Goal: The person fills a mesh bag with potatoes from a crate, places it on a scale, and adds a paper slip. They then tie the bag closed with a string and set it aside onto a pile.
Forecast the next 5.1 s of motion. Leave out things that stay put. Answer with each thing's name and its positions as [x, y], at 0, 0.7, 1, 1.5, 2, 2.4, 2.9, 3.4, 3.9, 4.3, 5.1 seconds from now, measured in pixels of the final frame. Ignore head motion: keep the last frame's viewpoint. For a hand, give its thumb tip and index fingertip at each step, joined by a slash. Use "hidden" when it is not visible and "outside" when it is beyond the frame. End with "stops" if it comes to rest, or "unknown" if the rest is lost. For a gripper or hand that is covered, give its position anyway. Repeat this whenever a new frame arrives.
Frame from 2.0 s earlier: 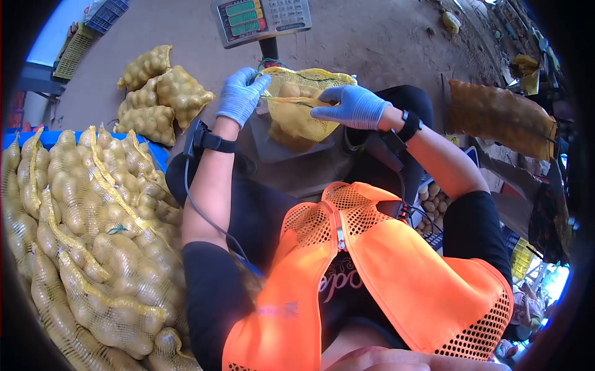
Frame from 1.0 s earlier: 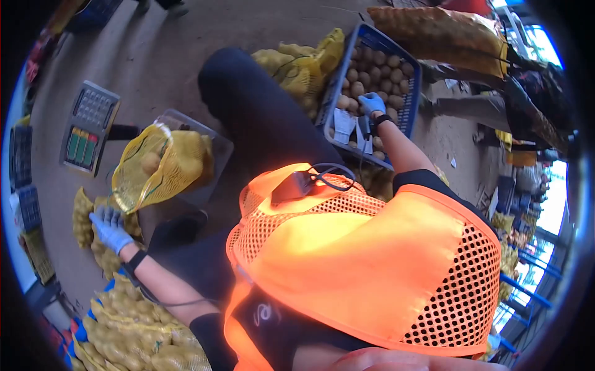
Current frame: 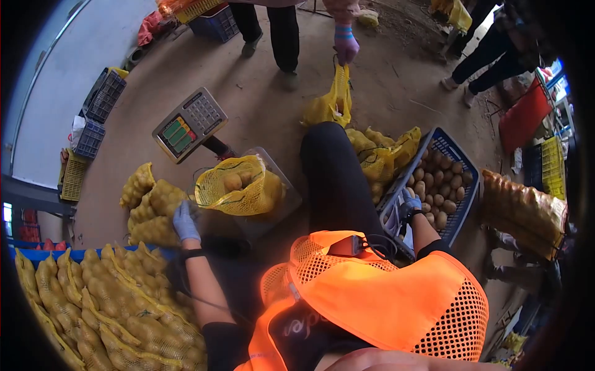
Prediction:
handful of potatoes: [412, 193] [265, 144] [225, 179] [218, 150] [319, 123] [419, 187] hidden hidden hidden hidden hidden
paper slip: hidden hidden hidden hidden hidden [398, 210] [400, 202] [405, 179] [209, 164] [221, 171] [241, 184]
left hand: [182, 201]/[186, 201] [210, 186]/[207, 186] [194, 182]/[194, 184] [189, 179]/[189, 177] [177, 179]/[184, 180] [180, 182]/[186, 185] [183, 201]/[190, 203] [184, 193]/[187, 193] [201, 177]/[196, 173] [243, 191]/[245, 191] [196, 185]/[193, 190]
right hand: [401, 199]/[407, 191] [290, 103]/[254, 129] [218, 184]/[228, 173] [214, 156]/[219, 146] [314, 125]/[313, 114] [415, 192]/[420, 185] [394, 207]/[404, 209] [407, 179]/[405, 179] [248, 158]/[253, 134] [254, 158]/[256, 158] [251, 161]/[254, 158]

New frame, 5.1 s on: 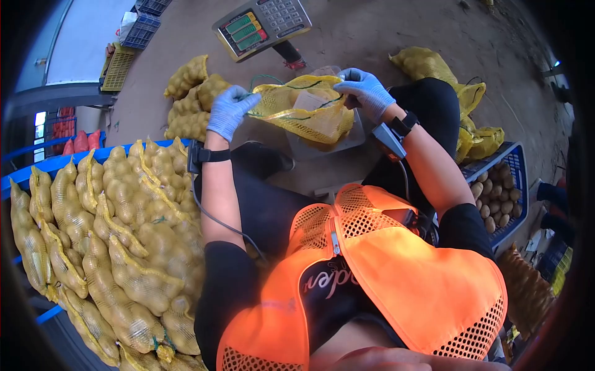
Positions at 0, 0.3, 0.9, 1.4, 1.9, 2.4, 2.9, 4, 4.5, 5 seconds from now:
yellow mesh bag of potatoes: [309, 111] [313, 112] [331, 113] [317, 106] [315, 105] [327, 101] [339, 108] [311, 113] stops
left hand: [257, 94]/[251, 98] [243, 79]/[240, 89] [154, 47]/[155, 22] [215, 75]/[216, 69] [361, 100]/[358, 94] [308, 127]/[306, 124] [347, 74]/[345, 80] [279, 69]/[290, 78] [274, 111]/[280, 123] [309, 79]/[307, 77]
right hand: [335, 85]/[339, 82] [336, 84]/[338, 82] [317, 123]/[325, 76] [310, 90]/[309, 93] [297, 100]/[302, 90] [303, 109]/[305, 95] [300, 118]/[298, 106] [307, 111]/[309, 93] [312, 80]/[312, 92] [310, 100]/[306, 102]

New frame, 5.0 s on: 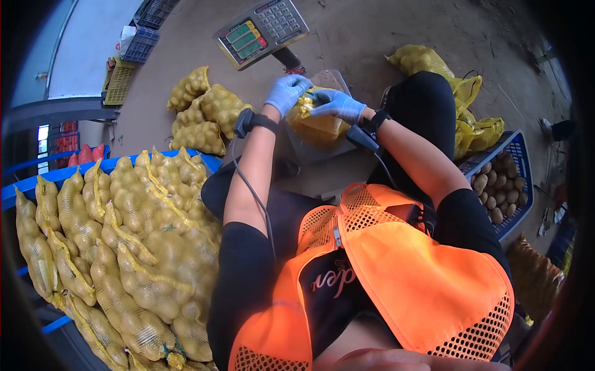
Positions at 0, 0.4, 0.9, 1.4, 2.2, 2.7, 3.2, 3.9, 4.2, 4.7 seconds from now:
yellow mesh bag of potatoes: [316, 119] [313, 115] [315, 110] [306, 114] [295, 126] [263, 139] [175, 104] stops
yellow mesh bag of potatoes: [423, 62] [423, 62] [423, 62] [423, 62] [423, 62] [423, 62] [423, 62] [425, 65] [409, 47] [336, 106]
left hand: [309, 83]/[307, 81] [299, 106]/[296, 106] [317, 105]/[319, 102] [311, 93]/[319, 91] [292, 133]/[310, 141] [254, 162]/[265, 141] [134, 151]/[142, 124] [253, 95]/[262, 97] [264, 104]/[270, 109] [312, 133]/[343, 129]
right hand: [311, 102]/[308, 105] [313, 107]/[311, 93] [316, 87]/[317, 88] [315, 92]/[317, 95] [305, 99]/[305, 103] [246, 165]/[247, 151] [370, 41]/[383, 28] [456, 50]/[450, 57] outside/[439, 12] [286, 86]/[306, 98]

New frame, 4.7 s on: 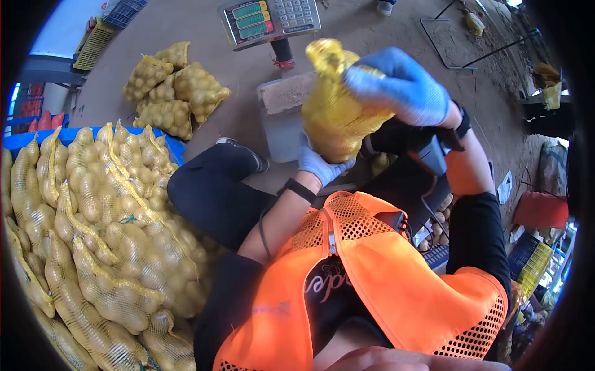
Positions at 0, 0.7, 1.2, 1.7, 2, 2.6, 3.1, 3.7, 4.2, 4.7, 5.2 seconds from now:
yellow mesh bag of potatoes: [339, 109] [300, 119] [310, 113] [309, 112] [319, 121] [310, 112] [293, 97] [293, 97] [293, 97] [293, 97] [306, 111]
single potato: hidden hidden [308, 102] [320, 103] [329, 104] [312, 82] [439, 140] hidden hidden hidden hidden
paper slip: hidden hidden hidden hidden hidden hidden hidden [421, 209] [440, 201] [361, 132] [315, 62]
left hand: [303, 131]/[333, 132] [280, 138]/[308, 127] [226, 102]/[214, 101] [281, 86]/[270, 71] [318, 86]/[316, 77] [312, 93]/[296, 75] [405, 136]/[411, 109] [329, 150]/[328, 141] [343, 165]/[343, 153] [335, 103]/[334, 97] [301, 59]/[308, 55]
right hand: [349, 81]/[352, 98] [327, 156]/[326, 136] [381, 54]/[396, 48] [324, 100]/[334, 84] [341, 103]/[343, 104] [357, 73]/[354, 72] [460, 138]/[440, 124] [426, 207]/[428, 210] [443, 203]/[438, 203] [382, 138]/[384, 131] [330, 71]/[346, 66]

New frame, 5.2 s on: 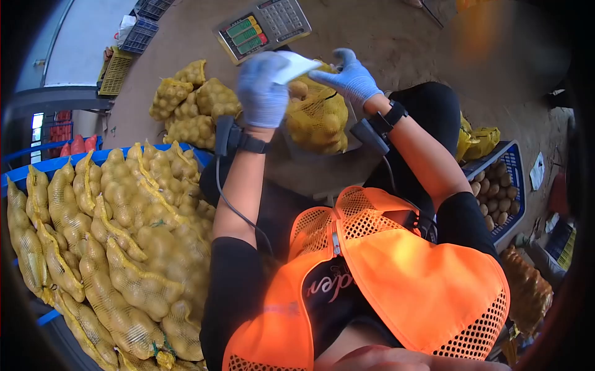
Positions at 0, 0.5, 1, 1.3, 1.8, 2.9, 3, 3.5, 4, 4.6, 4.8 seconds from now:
yellow mesh bag of potatoes: [316, 113] [317, 113] [311, 111] [318, 124] [297, 99] [329, 114] [328, 117] [328, 103] [317, 98] [319, 102] [335, 100]
paper slip: [296, 67] [313, 101] hidden hidden hidden hidden hidden hidden hidden hidden hidden
left hand: [281, 67]/[284, 63] [301, 108]/[296, 94] [236, 55]/[242, 54] [353, 20]/[355, 29] [312, 146]/[310, 141] [341, 107]/[342, 94] [341, 94]/[338, 91] [319, 110]/[320, 125] [297, 73]/[301, 79] [284, 99]/[288, 115] [328, 108]/[326, 109]
right hand: [319, 72]/[337, 63] [322, 75]/[327, 80] [321, 76]/[326, 80] [310, 117]/[300, 87] [297, 88]/[298, 92] [298, 118]/[300, 105] [308, 110]/[307, 104] [319, 82]/[314, 93] [313, 110]/[318, 93] [317, 79]/[315, 85] [329, 68]/[321, 89]

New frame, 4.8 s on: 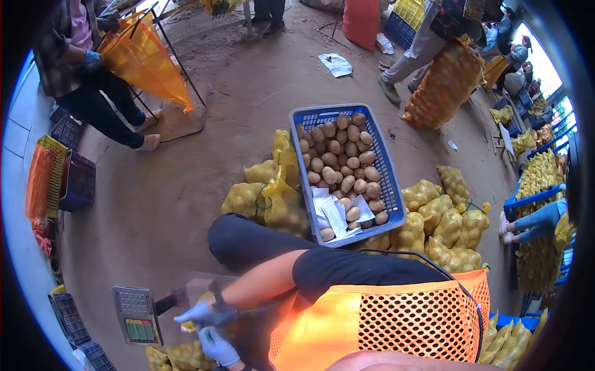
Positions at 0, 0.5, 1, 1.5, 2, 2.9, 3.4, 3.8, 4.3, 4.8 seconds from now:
yellow mesh bag of potatoes: [206, 308] [212, 318] [203, 318] [210, 324] [209, 332] outside outside outside stops
left hand: [206, 330]/[207, 330] [196, 318]/[192, 317] [208, 313]/[209, 310] [196, 320]/[199, 310] [203, 327]/[207, 324] outside/[223, 369] outside outside outside outside
right hand: [176, 321]/[191, 331] [209, 322]/[193, 312] [194, 314]/[195, 309] [195, 317]/[198, 314] [196, 320]/[196, 316] outside [235, 365]/[231, 360] [324, 201]/[328, 197] [343, 199]/[348, 195] [329, 219]/[334, 207]

